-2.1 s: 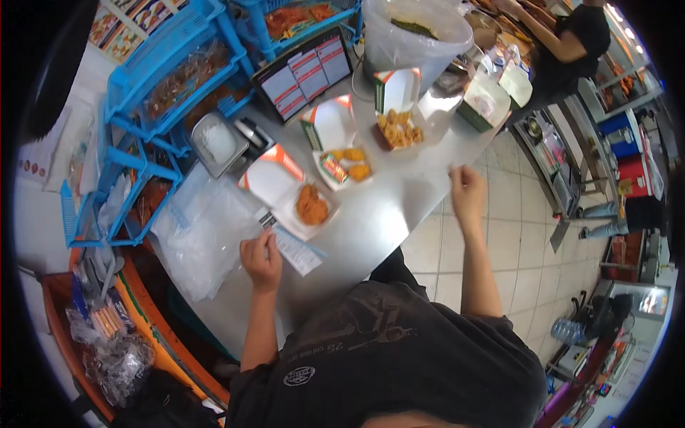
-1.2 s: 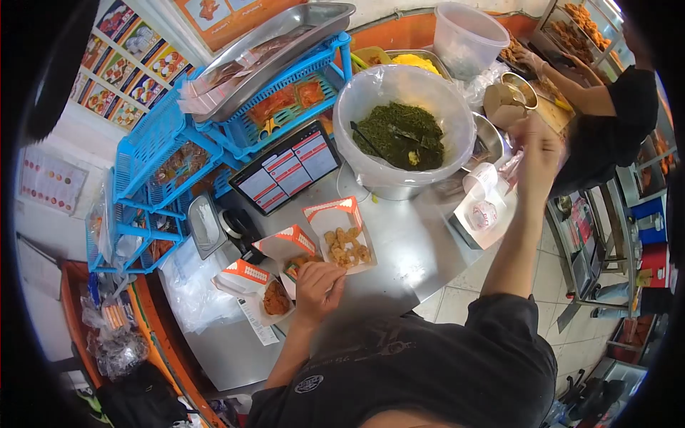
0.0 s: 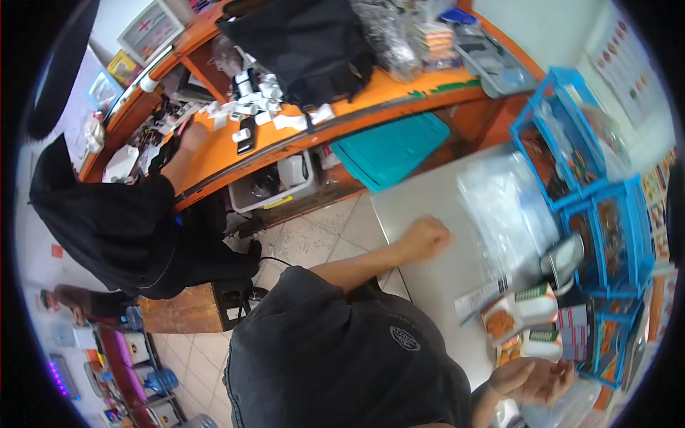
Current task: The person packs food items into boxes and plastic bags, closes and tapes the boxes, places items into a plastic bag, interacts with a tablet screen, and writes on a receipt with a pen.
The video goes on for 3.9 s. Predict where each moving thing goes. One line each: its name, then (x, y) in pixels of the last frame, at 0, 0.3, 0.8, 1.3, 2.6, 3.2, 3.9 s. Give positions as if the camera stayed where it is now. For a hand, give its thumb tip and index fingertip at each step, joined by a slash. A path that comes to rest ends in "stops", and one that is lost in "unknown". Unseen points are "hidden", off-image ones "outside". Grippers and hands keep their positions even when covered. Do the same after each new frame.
carton with fried chicken piece: (512, 316) (512, 316) (512, 316) (504, 326) (501, 343) stops
small carton with crispy bits: (528, 380) (528, 380) (525, 379) (503, 390) (507, 381) stops
plastic bucket of green sambal: (560, 409) (560, 409) (560, 409) (560, 409) (560, 409) (553, 395) (556, 404)
left hand: (449, 242)/(440, 243) (405, 174)/(394, 182) (494, 300)/(506, 280) (478, 319)/(498, 306) outside (551, 412)/(562, 391) (559, 418)/(569, 399)
right hand: (538, 367)/(563, 382) (485, 264)/(491, 254) (510, 367)/(515, 373) (482, 385)/(488, 383) outside outside (496, 419)/(496, 421)

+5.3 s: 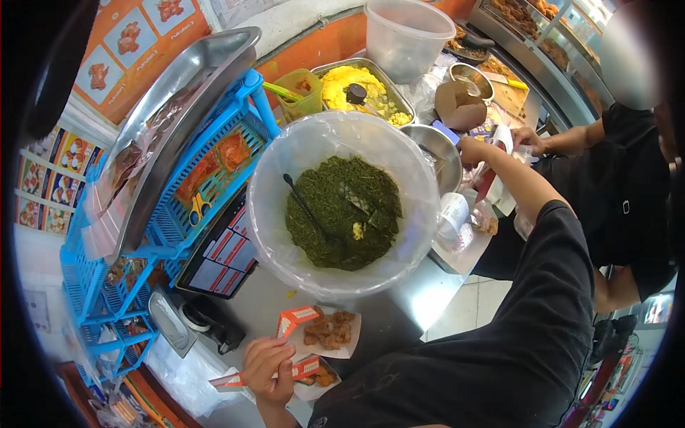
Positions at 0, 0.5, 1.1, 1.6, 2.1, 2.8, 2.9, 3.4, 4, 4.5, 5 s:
small clear zip bag: hidden hidden (476, 129) (338, 383) outside outside (270, 414) (242, 403) (281, 338) (279, 342) (197, 300)
black plastic spoon: (306, 208) (306, 208) (306, 208) (306, 208) (306, 208) (306, 208) (306, 208) (306, 208) (353, 154) (348, 190) (344, 229)
left hand: (292, 357)/(290, 351) (263, 352)/(266, 349) (304, 415)/(300, 404) (332, 394)/(331, 394) outside outside/(297, 419) (300, 424)/(275, 408) (264, 403)/(225, 393) (290, 349)/(282, 319) (288, 352)/(280, 327) (213, 322)/(193, 259)
right hand: (460, 163)/(460, 163) (458, 166)/(459, 162) (483, 138)/(486, 133) (364, 384)/(358, 373) outside outside outside (294, 402)/(289, 389) (324, 191)/(326, 188) (308, 219)/(308, 213) (338, 210)/(347, 215)

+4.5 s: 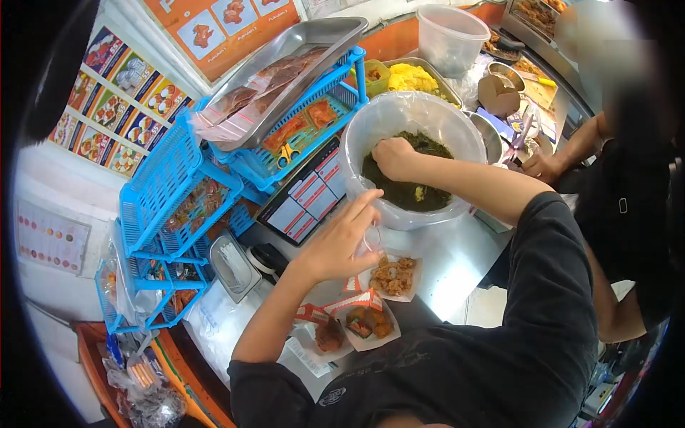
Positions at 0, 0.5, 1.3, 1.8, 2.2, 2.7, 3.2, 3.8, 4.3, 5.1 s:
small clear zip bag: (370, 240) (330, 165) (395, 174) (379, 163) (366, 155) (407, 163) (403, 151) (404, 160) (384, 152) (374, 155)
black plastic spoon: (421, 140) (418, 167) (431, 151) (430, 161) (429, 167) (440, 135) (433, 147) hidden hidden (427, 128)
left hand: (377, 251)/(374, 224) (344, 178)/(334, 134) (415, 159)/(411, 141) (390, 148)/(357, 109) (385, 142)/(356, 106) (430, 154)/(396, 107) (412, 151)/(378, 102) (402, 173)/(395, 115) (389, 134)/(377, 116) (380, 139)/(363, 115)
right hand: (386, 166)/(384, 163) (414, 153)/(419, 159) (448, 156)/(450, 148) (387, 146)/(382, 141) (431, 161)/(419, 160) (464, 146)/(452, 137) (453, 148)/(445, 140) (418, 146)/(413, 145) (417, 139)/(415, 131) (392, 154)/(393, 152)

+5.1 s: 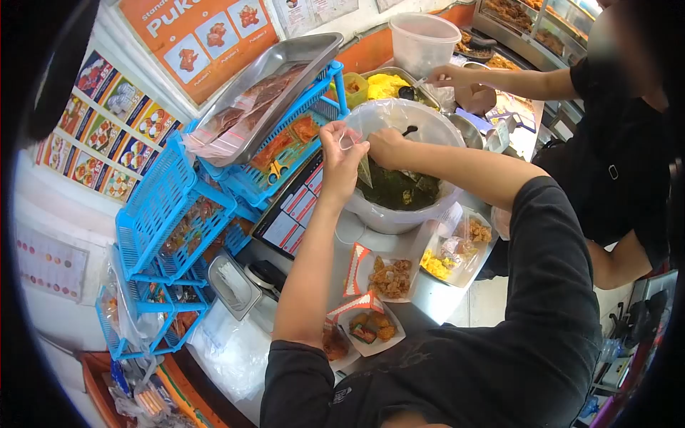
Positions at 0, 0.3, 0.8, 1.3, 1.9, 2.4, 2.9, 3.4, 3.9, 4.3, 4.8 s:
small clear zip bag: (360, 160) (358, 160) (368, 161) (388, 162) (388, 157) (392, 164) (357, 313) (316, 402) (292, 404) (413, 331) (408, 323)
paper receipt: (290, 348) (290, 348) (290, 348) (290, 348) (290, 348) (290, 348) (290, 348) (290, 348) (290, 348) (290, 348) (305, 366)
left hand: (364, 145)/(345, 125) (363, 144)/(345, 122) (382, 159)/(369, 133) (403, 155)/(384, 130) (400, 162)/(367, 113) (386, 166)/(377, 119) (336, 330)/(336, 322) (297, 408)/(296, 405) (278, 398)/(280, 398) (296, 380)/(285, 367) (314, 373)/(296, 365)
right hand: (377, 160)/(377, 159) (368, 185)/(366, 183) (431, 137)/(432, 140) (432, 138)/(425, 133) (400, 151)/(397, 149) (404, 154)/(401, 154) (372, 331)/(370, 320) (307, 410)/(303, 407) (349, 399)/(352, 398) (384, 354)/(383, 352) (356, 358)/(360, 354)

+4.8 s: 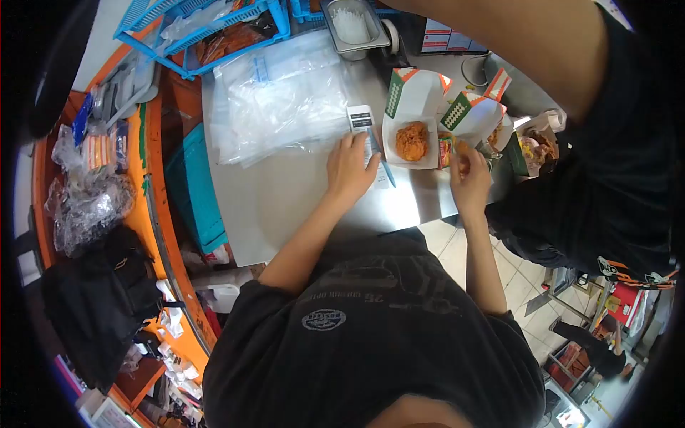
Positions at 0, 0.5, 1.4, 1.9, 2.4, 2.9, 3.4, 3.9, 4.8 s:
carton with fried chicken piece: (413, 127) (411, 128) (405, 131) (383, 125) (366, 131) (374, 128) (372, 131) (375, 146) (389, 145)
carton with nuggets and sauce sachet: (462, 134) (462, 134) (462, 134) (451, 141) (421, 147) (428, 143) (449, 81) stops
small clear zip bag: (506, 163) (492, 162) (492, 162) (492, 162) (480, 163) hidden hidden hidden hidden
paper receipt: (368, 146) (330, 172) (331, 179) stops
left hand: (379, 157)/(366, 135) (339, 203)/(326, 162) (328, 144)/(296, 120) (345, 132)/(346, 122) (332, 144)/(325, 131) (356, 92)/(353, 63) (356, 106)/(350, 78) (365, 171)/(378, 128) (422, 167)/(419, 129)
right hand: (456, 158)/(461, 157) (406, 179)/(404, 168) (495, 169)/(504, 167) (468, 166)/(472, 153) (476, 166)/(490, 156) (448, 112)/(472, 101) (391, 119)/(410, 84) (394, 167)/(382, 152) (415, 168)/(430, 129)

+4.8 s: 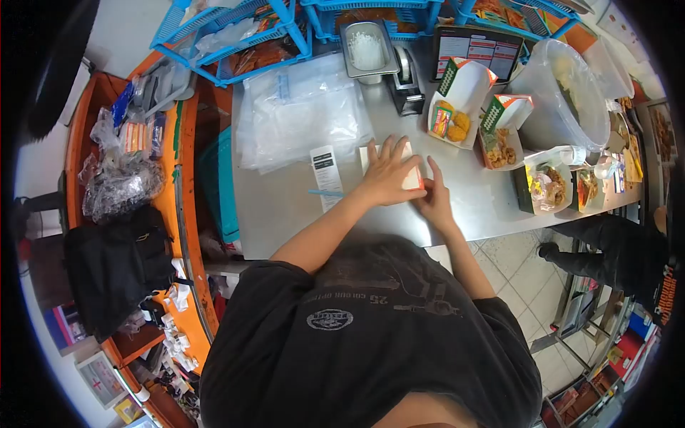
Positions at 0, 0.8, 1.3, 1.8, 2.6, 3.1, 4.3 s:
carton with fried chicken piece: (392, 169) (388, 164) (289, 146) (282, 161) (287, 157) (329, 146) (273, 198)
carton with nuggets and sauce sachet: (456, 110) (456, 110) (456, 110) (456, 110) (456, 110) (456, 110) (410, 197)
black tape dispenser: (406, 80) (406, 80) (406, 85) (401, 116) (377, 114) stops
left hand: (418, 194)/(420, 157) (390, 200)/(384, 145) (305, 176)/(279, 144) (297, 183)/(271, 153) (288, 168)/(276, 146) (332, 171)/(308, 141) (412, 169)/(414, 145)
right hand: (414, 194)/(432, 158) (409, 162)/(409, 153) (395, 112)/(420, 105) (383, 140)/(410, 136) (380, 149)/(386, 152) (343, 162)/(343, 171) (436, 191)/(461, 173)

